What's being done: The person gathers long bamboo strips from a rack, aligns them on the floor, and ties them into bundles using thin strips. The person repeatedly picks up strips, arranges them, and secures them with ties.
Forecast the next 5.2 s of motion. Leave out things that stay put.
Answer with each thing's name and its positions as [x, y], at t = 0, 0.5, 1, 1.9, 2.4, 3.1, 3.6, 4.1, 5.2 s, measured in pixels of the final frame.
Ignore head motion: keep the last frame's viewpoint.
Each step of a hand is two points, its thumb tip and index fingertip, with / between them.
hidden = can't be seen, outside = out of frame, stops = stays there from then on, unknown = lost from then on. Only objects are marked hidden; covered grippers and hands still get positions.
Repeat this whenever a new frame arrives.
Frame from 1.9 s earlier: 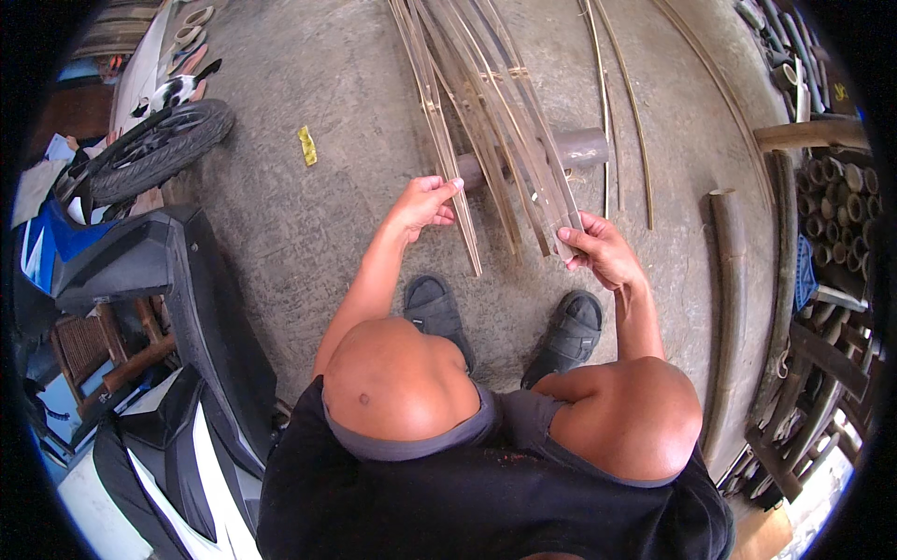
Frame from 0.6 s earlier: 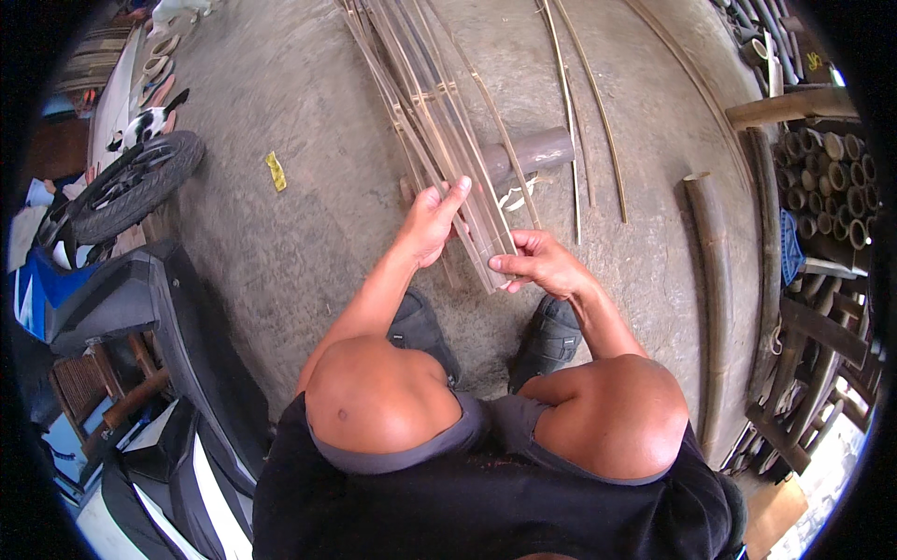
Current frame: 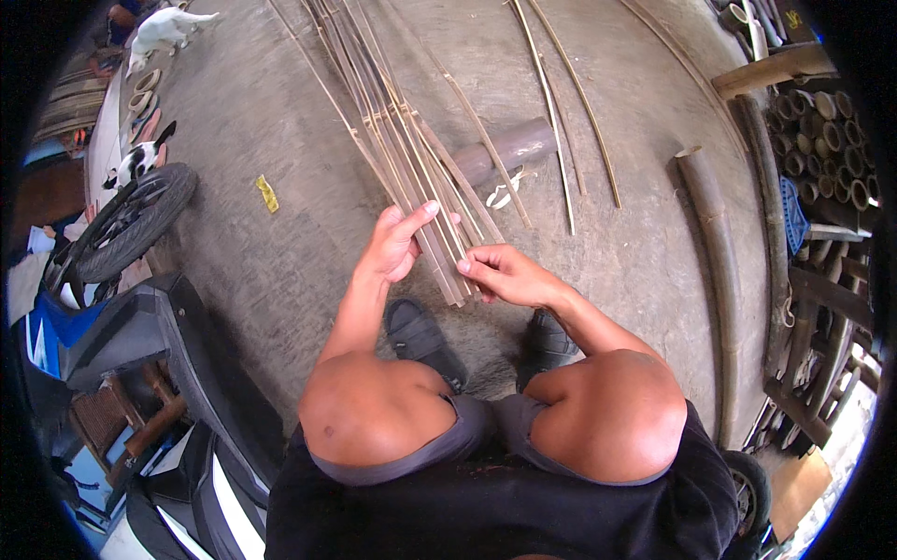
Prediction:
bundle of long bamboo strips: [388, 120] [387, 119] [348, 130] [338, 141] [348, 129] [370, 126] stops
left hand: [432, 206]/[440, 199] [441, 202]/[447, 198] [382, 220]/[390, 213] [373, 226]/[383, 218] [389, 223]/[396, 216] [425, 215]/[431, 207] [431, 210]/[437, 204] stops
right hand: [455, 276]/[465, 286] [470, 266]/[473, 269] [505, 229]/[511, 222] [458, 256]/[468, 244] [463, 271]/[482, 273] [469, 268]/[466, 264] [461, 288]/[470, 287] [467, 286]/[479, 286] [461, 261]/[468, 268]

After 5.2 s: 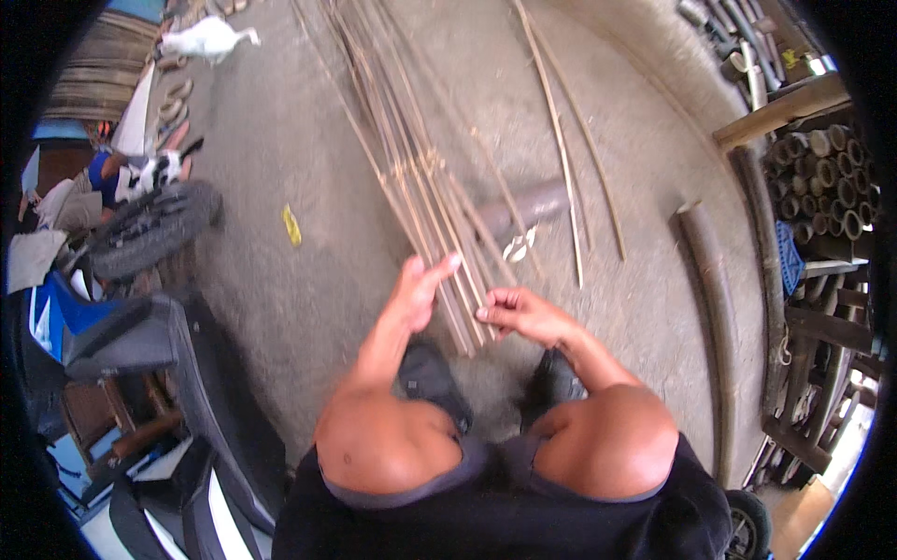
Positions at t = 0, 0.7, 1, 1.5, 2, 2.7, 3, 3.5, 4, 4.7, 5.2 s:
bundle of long bamboo strips: [409, 171] [398, 116] [398, 114] [395, 110] [406, 112] [395, 116] [390, 112] [381, 119] [389, 114] [401, 126] [396, 118]
long bamboo strip: hidden [556, 24] [613, 6] [618, 8] [619, 18] [596, 14] stops
long bamboo strip: hidden hidden hidden hidden hidden [444, 80] [496, 72] [532, 42] [535, 44] [538, 57] [538, 57]
left hand: [457, 258]/[462, 255] [463, 253]/[469, 248] [465, 255]/[471, 251] [462, 257]/[468, 254] [470, 258]/[476, 256] [482, 250]/[489, 245] [481, 249]/[493, 244] [463, 258]/[476, 253] [465, 260]/[476, 257] [486, 268]/[497, 263] [497, 265]/[504, 259]
right hand: [480, 307]/[486, 313] [665, 217]/[664, 204] [728, 186]/[725, 186] [746, 184]/[745, 186] [759, 186]/[761, 184] [495, 209]/[496, 205] [552, 219]/[555, 205] [573, 207]/[566, 213] [569, 178]/[562, 189] [523, 216]/[521, 220] [568, 222]/[567, 216]

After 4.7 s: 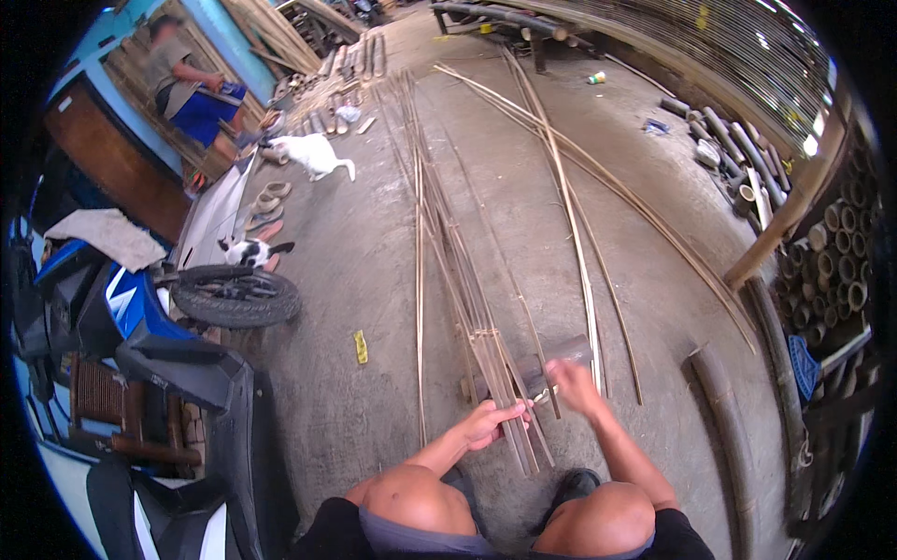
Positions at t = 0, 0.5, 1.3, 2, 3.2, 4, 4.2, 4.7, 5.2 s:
bundle of long bamboo strips: [465, 287] [462, 280] [450, 272] [390, 250] [384, 263] [459, 267] [454, 269] [472, 259] [476, 262]
long bamboo strip: hidden [508, 254] [514, 234] [647, 172] [579, 58] [610, 210] [615, 167] [637, 177] [637, 194]
left hand: [517, 406]/[527, 404] [526, 404]/[533, 401] [502, 379]/[514, 371] [394, 335]/[415, 325] [370, 364]/[375, 369] [494, 371]/[502, 376] [495, 377]/[501, 382] [510, 375]/[517, 381] [523, 371]/[527, 375]
right hand: [552, 367]/[551, 371] [582, 368]/[583, 365] [580, 370]/[582, 354] [817, 402]/[808, 409] [819, 424]/[816, 421] [725, 322]/[723, 328] [717, 315]/[715, 318] [752, 294]/[753, 290] [536, 355]/[534, 354]

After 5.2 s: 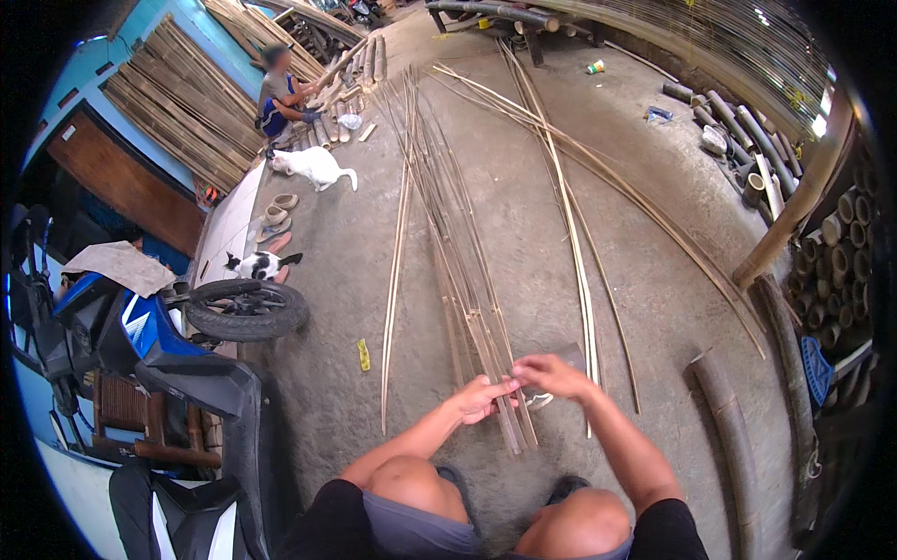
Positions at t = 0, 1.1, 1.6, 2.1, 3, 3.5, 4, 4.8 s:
bundle of long bamboo strips: [465, 273] [439, 285] [444, 285] [438, 282] [441, 288] [446, 285] [448, 282] [463, 285]
long bamboo strip: hidden [477, 257] [510, 201] [552, 218] [564, 238] stops
thin dark bamboo strip: hidden hidden hidden hidden hidden [520, 226] [601, 200] [632, 249]
left hand: [512, 382]/[519, 384] [499, 387]/[513, 389] [500, 388]/[515, 393] [484, 391]/[506, 390] [486, 397]/[506, 393] [496, 397]/[511, 392] [494, 399]/[509, 394] [505, 400]/[517, 398]
right hand: [526, 366]/[526, 363] [551, 370]/[552, 374] [578, 385]/[575, 392] [593, 341]/[592, 351] [517, 389]/[516, 388] [592, 364]/[597, 347] [729, 315]/[732, 320] [761, 318]/[761, 330]

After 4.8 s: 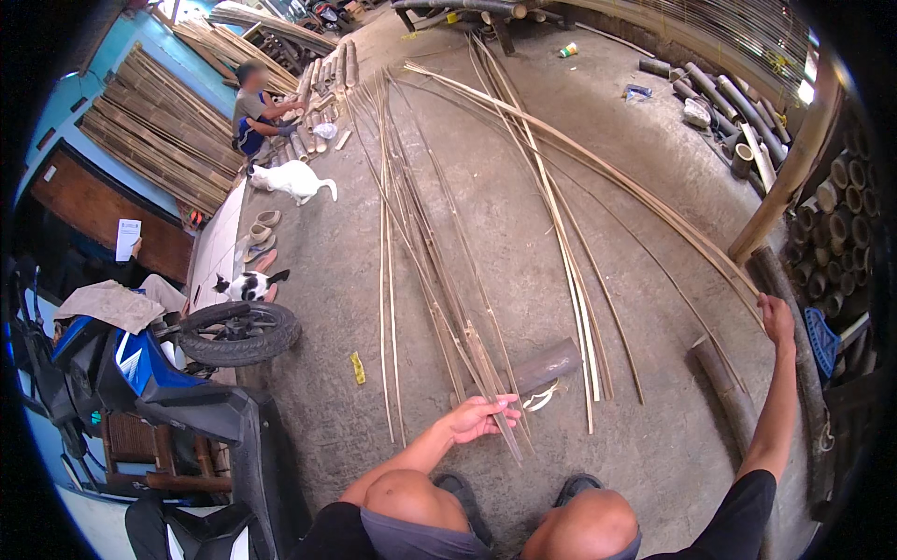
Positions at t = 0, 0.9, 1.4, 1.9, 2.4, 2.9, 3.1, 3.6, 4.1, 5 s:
bundle of long bamboo strips: [448, 287] [445, 291] [424, 297] [418, 296] [425, 292] [440, 295] [438, 303] [452, 316] [453, 322] [465, 341]
long bamboo strip: hidden [465, 270] [498, 276] [533, 224] [530, 201] [544, 223] [564, 315] stops
left hand: [503, 402]/[516, 398] [504, 394]/[520, 393] [472, 381]/[484, 380] [466, 380]/[477, 381] [469, 380]/[481, 380] [492, 398]/[506, 400] [498, 403]/[512, 407] [473, 376]/[478, 377] [473, 377]/[472, 383] [495, 422]/[502, 425]
right hand: [764, 294]/[764, 305] [513, 369]/[514, 364] [565, 399]/[567, 379] [581, 369]/[585, 353] [578, 339]/[580, 325] [587, 334]/[592, 323] [588, 349]/[595, 333] [537, 418]/[533, 406] [540, 419]/[540, 408] [513, 448]/[511, 438]

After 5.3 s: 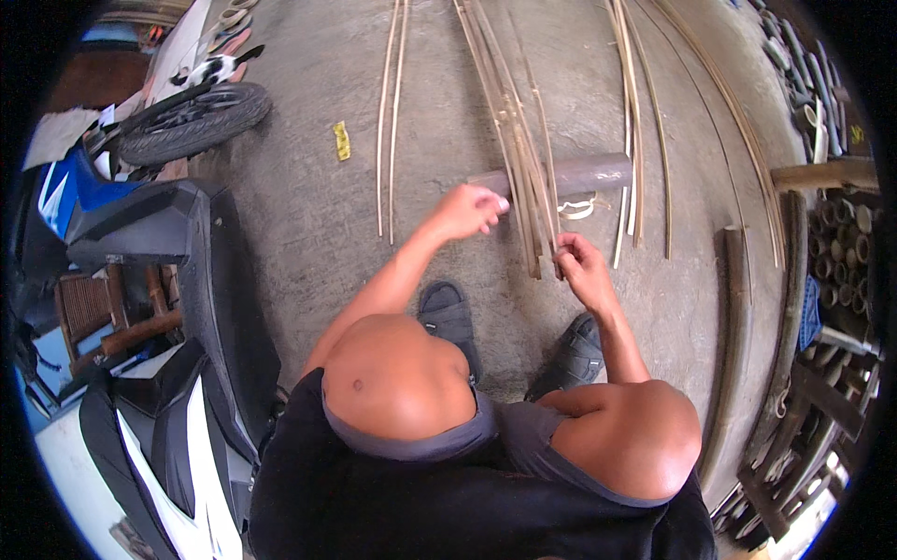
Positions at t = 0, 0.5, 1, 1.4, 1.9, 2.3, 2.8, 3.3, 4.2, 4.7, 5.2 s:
bundle of long bamboo strips: [510, 119] [503, 117] [499, 123] [501, 122] [506, 117] [501, 121] [502, 121] [500, 117] [488, 106] [493, 107] [481, 84]
pair of pale bamboo strips: [388, 112] [378, 103] [488, 130] hidden hidden hidden hidden hidden hidden hidden hidden
left hand: [498, 204]/[494, 204] [388, 192]/[376, 186] [498, 209]/[502, 204] [511, 211]/[516, 207] [511, 211]/[517, 205] [510, 218]/[513, 216] [524, 218]/[520, 225] [519, 214]/[517, 224] [510, 198]/[504, 206] [519, 203]/[520, 207] [518, 213]/[520, 213]
right hand: [558, 255]/[553, 244] [552, 245]/[553, 243] [538, 270]/[531, 252] [532, 284]/[527, 254] [565, 282]/[567, 273] [580, 258]/[581, 258] [556, 258]/[552, 256] [553, 259]/[554, 254] [550, 264]/[551, 264] [533, 270]/[542, 272] [586, 217]/[599, 209]

